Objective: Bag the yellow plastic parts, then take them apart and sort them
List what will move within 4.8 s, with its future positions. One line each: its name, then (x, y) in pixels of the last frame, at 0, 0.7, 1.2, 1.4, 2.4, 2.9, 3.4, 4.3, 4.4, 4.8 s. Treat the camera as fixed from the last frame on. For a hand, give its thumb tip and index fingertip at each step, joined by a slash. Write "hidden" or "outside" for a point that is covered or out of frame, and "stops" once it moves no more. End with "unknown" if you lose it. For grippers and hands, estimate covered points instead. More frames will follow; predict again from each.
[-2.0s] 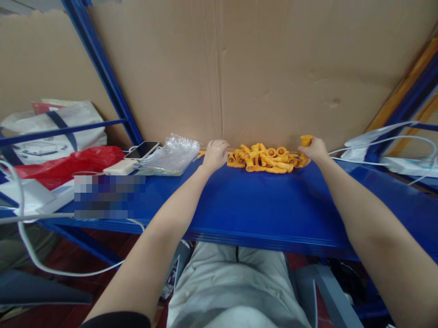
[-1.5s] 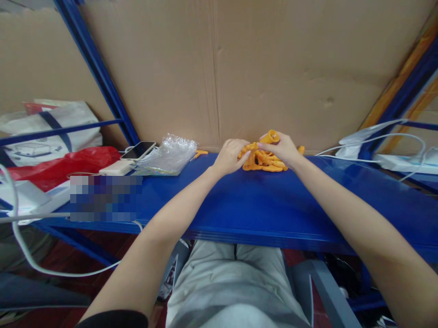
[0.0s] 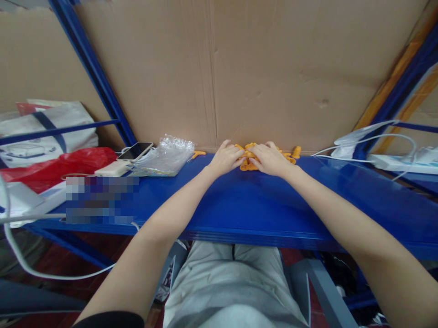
yellow plastic corkscrew sleeve: (251, 147) (250, 148) (250, 147) (251, 147) (315, 150) (311, 153) (304, 152) stops
yellow corkscrew handle with metal spiral: (240, 150) (240, 149) (240, 149) (240, 149) (215, 145) (209, 148) (212, 152) (210, 155) (210, 155) (199, 153)
left hand: (243, 157)/(241, 158) (243, 157)/(243, 155) (242, 157)/(240, 157) (242, 157)/(239, 158) (216, 147)/(220, 147) (208, 150)/(215, 150) (214, 157)/(219, 158) (204, 163)/(210, 159) (204, 162)/(210, 159) (200, 164)/(202, 155)
right hand: (250, 158)/(246, 155) (253, 153)/(247, 153) (249, 158)/(245, 153) (249, 157)/(245, 152) (308, 154)/(309, 154) (307, 157)/(310, 153) (303, 158)/(301, 153) (305, 156)/(306, 152) (305, 156)/(305, 152) (302, 154)/(302, 153)

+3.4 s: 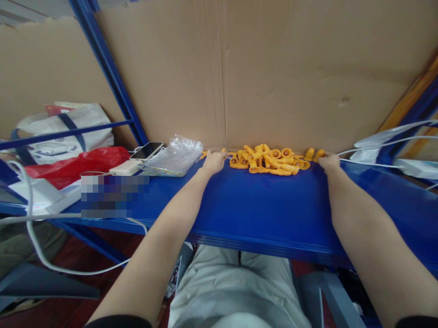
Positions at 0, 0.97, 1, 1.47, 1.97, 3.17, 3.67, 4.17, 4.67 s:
yellow corkscrew handle with metal spiral: (220, 153) (218, 155) (218, 155) (208, 154) stops
yellow plastic corkscrew sleeve: hidden hidden hidden hidden hidden (304, 153) (299, 131) (259, 142) (256, 150)
yellow corkscrew handle with metal spiral: hidden hidden hidden hidden hidden (299, 150) (294, 126) (238, 137) (234, 144)
left hand: (223, 158)/(227, 159) (212, 163)/(219, 160) (212, 163)/(218, 160) (208, 164)/(210, 155) (209, 165)/(208, 157) (210, 164)/(208, 156) (225, 151)/(231, 137) (245, 148)/(250, 139) (247, 152)/(246, 154)
right hand: (318, 160)/(315, 155) (319, 158)/(320, 154) (319, 158)/(320, 154) (317, 156)/(316, 155) (327, 156)/(324, 154) (297, 155)/(300, 157) (295, 137)/(300, 135) (252, 146)/(252, 145) (250, 153)/(253, 157)

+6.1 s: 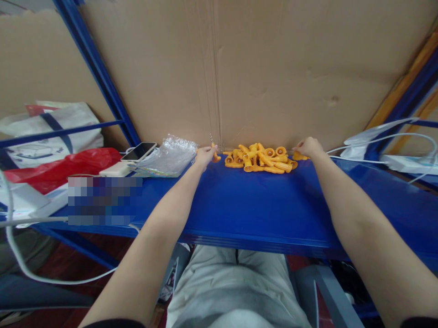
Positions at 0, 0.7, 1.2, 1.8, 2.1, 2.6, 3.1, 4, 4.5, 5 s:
yellow corkscrew handle with metal spiral: (215, 152) (217, 156) (212, 148) (216, 153) (217, 155) (209, 155) stops
yellow plastic corkscrew sleeve: hidden hidden hidden hidden hidden hidden hidden (290, 154) (281, 133) (252, 141)
yellow corkscrew handle with metal spiral: hidden hidden hidden hidden hidden hidden hidden (283, 149) (268, 130) (231, 138)
left hand: (217, 145)/(217, 152) (218, 151)/(218, 150) (216, 162)/(216, 152) (216, 163)/(216, 158) (217, 164)/(218, 160) (214, 162)/(211, 159) (214, 162)/(209, 159) (221, 153)/(224, 155) (225, 150)/(230, 141) (243, 149)/(247, 142)
right hand: (293, 148)/(295, 149) (298, 158)/(298, 158) (302, 159)/(299, 160) (301, 159)/(299, 160) (301, 159)/(299, 160) (302, 159)/(299, 160) (301, 150)/(300, 155) (286, 156)/(290, 158) (280, 137)/(280, 133) (246, 146)/(249, 150)

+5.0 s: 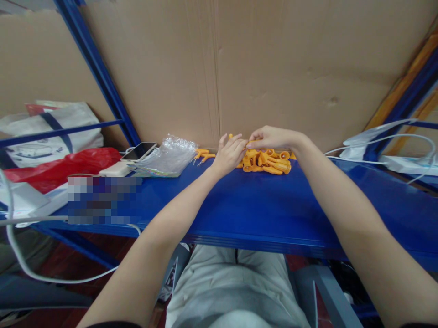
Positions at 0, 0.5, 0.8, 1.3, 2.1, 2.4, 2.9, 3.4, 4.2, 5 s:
yellow plastic corkscrew sleeve: (252, 141) (250, 146) (246, 146) (246, 150) (244, 147) (242, 146) (244, 143) (252, 140) (297, 163) (294, 155)
yellow corkscrew handle with metal spiral: (231, 138) (227, 144) (227, 146) (231, 165) (224, 144) (233, 151) (231, 154) (228, 157) (216, 150) (215, 148)
left hand: (243, 149)/(247, 142) (239, 151)/(241, 151) (239, 151)/(240, 151) (243, 158)/(240, 160) (238, 150)/(240, 150) (241, 147)/(239, 152) (242, 144)/(243, 147) (239, 149)/(240, 152) (218, 147)/(217, 147) (218, 150)/(218, 148)
right hand: (246, 146)/(249, 150) (247, 150)/(245, 150) (248, 147)/(241, 147) (247, 153)/(243, 154) (245, 150)/(242, 147) (246, 144)/(239, 143) (248, 139)/(240, 137) (250, 142)/(246, 135) (295, 159)/(300, 162) (290, 160)/(294, 161)

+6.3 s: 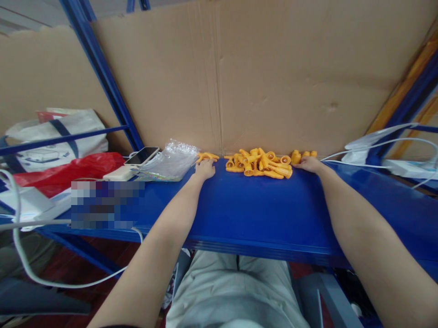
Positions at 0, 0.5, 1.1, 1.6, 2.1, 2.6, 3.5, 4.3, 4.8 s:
yellow plastic corkscrew sleeve: hidden hidden hidden hidden (287, 153) (262, 133) (248, 148) (252, 153) (250, 155)
yellow corkscrew handle with metal spiral: hidden hidden hidden hidden (276, 158) (244, 140) (235, 155) (242, 155) (242, 155)
left hand: (213, 166)/(215, 161) (212, 166)/(212, 161) (208, 168)/(210, 161) (205, 165)/(208, 162) (208, 165)/(206, 162) (228, 154)/(232, 141) (233, 155)/(237, 155) (242, 158)/(240, 160) (241, 159)/(238, 162)
right hand: (293, 165)/(299, 166) (292, 165)/(298, 167) (289, 162)/(290, 164) (274, 157)/(281, 163) (285, 147)/(289, 152) (259, 137)/(260, 131) (244, 155)/(244, 150) (248, 158)/(246, 155) (245, 158)/(245, 158)

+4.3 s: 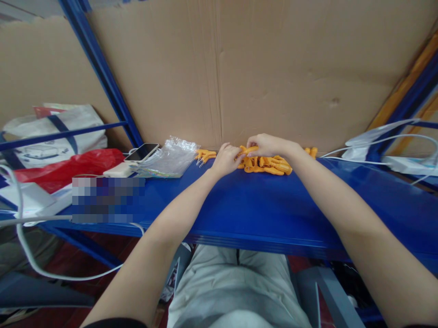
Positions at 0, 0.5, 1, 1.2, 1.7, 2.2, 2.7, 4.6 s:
yellow plastic corkscrew sleeve: (252, 149) (250, 151) (251, 152) (251, 152) (251, 152) (255, 151) (255, 150) (313, 157)
yellow corkscrew handle with metal spiral: (242, 151) (242, 151) (243, 151) (243, 152) (243, 151) (245, 152) (245, 152) (223, 148)
left hand: (242, 154)/(240, 157) (241, 155)/(239, 158) (243, 157)/(241, 159) (243, 157)/(241, 159) (242, 157)/(239, 160) (246, 157)/(245, 159) (248, 155)/(246, 162) (225, 149)/(225, 153)
right hand: (248, 155)/(247, 151) (245, 154)/(245, 155) (251, 158)/(245, 152) (251, 158)/(245, 152) (249, 157)/(247, 157) (255, 157)/(251, 152) (259, 153)/(251, 149) (304, 158)/(307, 160)

